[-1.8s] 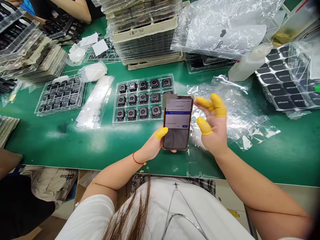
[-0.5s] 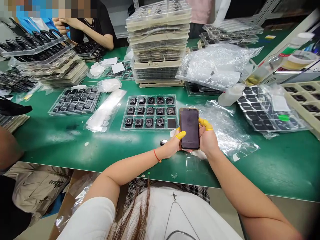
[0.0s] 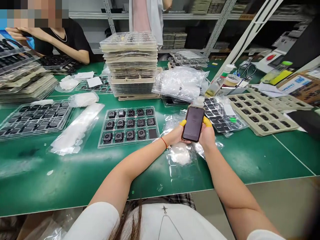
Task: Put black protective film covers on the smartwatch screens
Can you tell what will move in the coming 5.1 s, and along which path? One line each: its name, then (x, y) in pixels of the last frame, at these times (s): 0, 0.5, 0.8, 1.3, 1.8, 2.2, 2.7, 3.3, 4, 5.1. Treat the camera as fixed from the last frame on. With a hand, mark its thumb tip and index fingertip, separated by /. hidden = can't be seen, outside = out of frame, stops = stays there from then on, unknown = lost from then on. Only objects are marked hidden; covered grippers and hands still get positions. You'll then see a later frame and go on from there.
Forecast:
smartphone in an orange-edged case: (193, 124) (195, 123) (193, 123) (185, 126) (183, 127) (183, 127) (183, 127) (182, 127) (182, 128) (184, 130)
left hand: (185, 120)/(197, 127) (188, 128)/(189, 127) (187, 121)/(192, 125) (182, 126)/(187, 129) (182, 135)/(184, 129) (179, 127)/(185, 130) (182, 136)/(185, 131) (182, 139)/(186, 131) (177, 125)/(186, 131) (179, 127)/(187, 134)

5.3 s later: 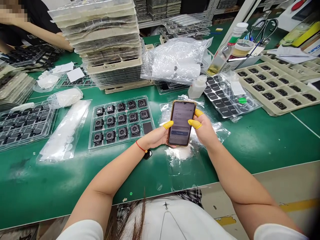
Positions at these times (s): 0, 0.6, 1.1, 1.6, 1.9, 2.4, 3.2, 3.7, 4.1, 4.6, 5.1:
right hand: (185, 121)/(184, 108) (185, 118)/(184, 109) (185, 122)/(183, 109) (183, 123)/(182, 108) (183, 125)/(181, 106) (183, 124)/(182, 106) (185, 119)/(183, 108) (187, 114)/(184, 111) (186, 117)/(182, 110) (183, 121)/(183, 111) (184, 119)/(181, 109)

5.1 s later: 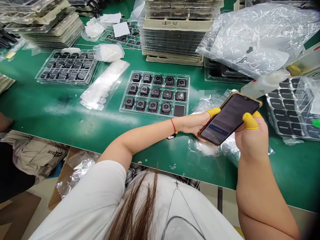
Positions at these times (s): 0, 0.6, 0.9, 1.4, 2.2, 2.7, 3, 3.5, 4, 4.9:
smartphone in an orange-edged case: (230, 119) (228, 117) (228, 118) (228, 119) (228, 119) (228, 118) (227, 118) (228, 113) (228, 115) (230, 112)
left hand: (225, 112)/(231, 125) (225, 111)/(230, 125) (224, 111)/(228, 127) (223, 112)/(229, 124) (225, 112)/(229, 126) (225, 112)/(228, 126) (225, 112)/(229, 123) (228, 104)/(235, 114) (225, 108)/(232, 123) (223, 128)/(235, 115)
right hand: (238, 113)/(238, 100) (229, 118)/(235, 102) (224, 122)/(236, 103) (235, 116)/(237, 106) (231, 116)/(236, 104) (230, 118)/(237, 105) (236, 117)/(238, 103) (226, 119)/(230, 105) (228, 116)/(231, 106) (220, 121)/(227, 108)

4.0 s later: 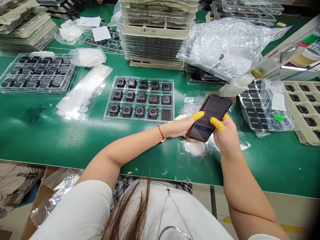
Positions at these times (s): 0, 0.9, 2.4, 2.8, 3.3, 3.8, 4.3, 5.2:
smartphone in an orange-edged case: (209, 117) (211, 114) (215, 121) (215, 121) (215, 122) (214, 121) (214, 119) (209, 111)
left hand: (206, 111)/(213, 124) (206, 130)/(215, 117) (204, 140)/(209, 131) (204, 140)/(211, 130) (204, 138)/(210, 130) (205, 139)/(211, 130) (204, 137)/(210, 127) (207, 126)/(210, 115)
right hand: (209, 118)/(211, 109) (203, 123)/(208, 110) (225, 114)/(223, 112) (228, 113)/(222, 112) (226, 113)/(223, 112) (221, 115)/(220, 115) (221, 117)/(220, 110) (205, 126)/(207, 109)

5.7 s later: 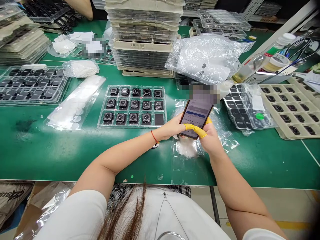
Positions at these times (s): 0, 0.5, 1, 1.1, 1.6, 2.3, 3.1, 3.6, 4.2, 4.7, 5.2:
smartphone in an orange-edged case: (197, 115) (196, 115) (199, 114) (199, 114) (199, 115) (202, 125) (199, 117) (197, 115) (196, 115) (203, 125) (203, 125)
left hand: (196, 127)/(197, 118) (196, 127)/(197, 118) (189, 129)/(199, 117) (191, 127)/(200, 116) (192, 123)/(199, 116) (201, 126)/(199, 135) (195, 118)/(200, 123) (193, 125)/(197, 118) (195, 129)/(196, 119) (197, 142)/(200, 133) (197, 142)/(200, 133)
right hand: (193, 125)/(195, 113) (193, 125)/(195, 114) (195, 126)/(197, 113) (195, 126)/(197, 114) (199, 125)/(201, 113) (216, 115)/(212, 115) (200, 123)/(197, 114) (195, 128)/(194, 115) (194, 129)/(194, 116) (209, 118)/(211, 114) (209, 117)/(210, 116)

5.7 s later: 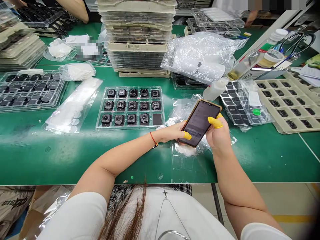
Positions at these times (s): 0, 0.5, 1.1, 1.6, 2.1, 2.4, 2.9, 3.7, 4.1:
right hand: (206, 117)/(207, 111) (198, 122)/(205, 108) (201, 122)/(206, 110) (204, 118)/(206, 110) (201, 119)/(205, 108) (199, 121)/(204, 109) (200, 120)/(204, 110) (204, 117)/(205, 113) (202, 120)/(203, 112)

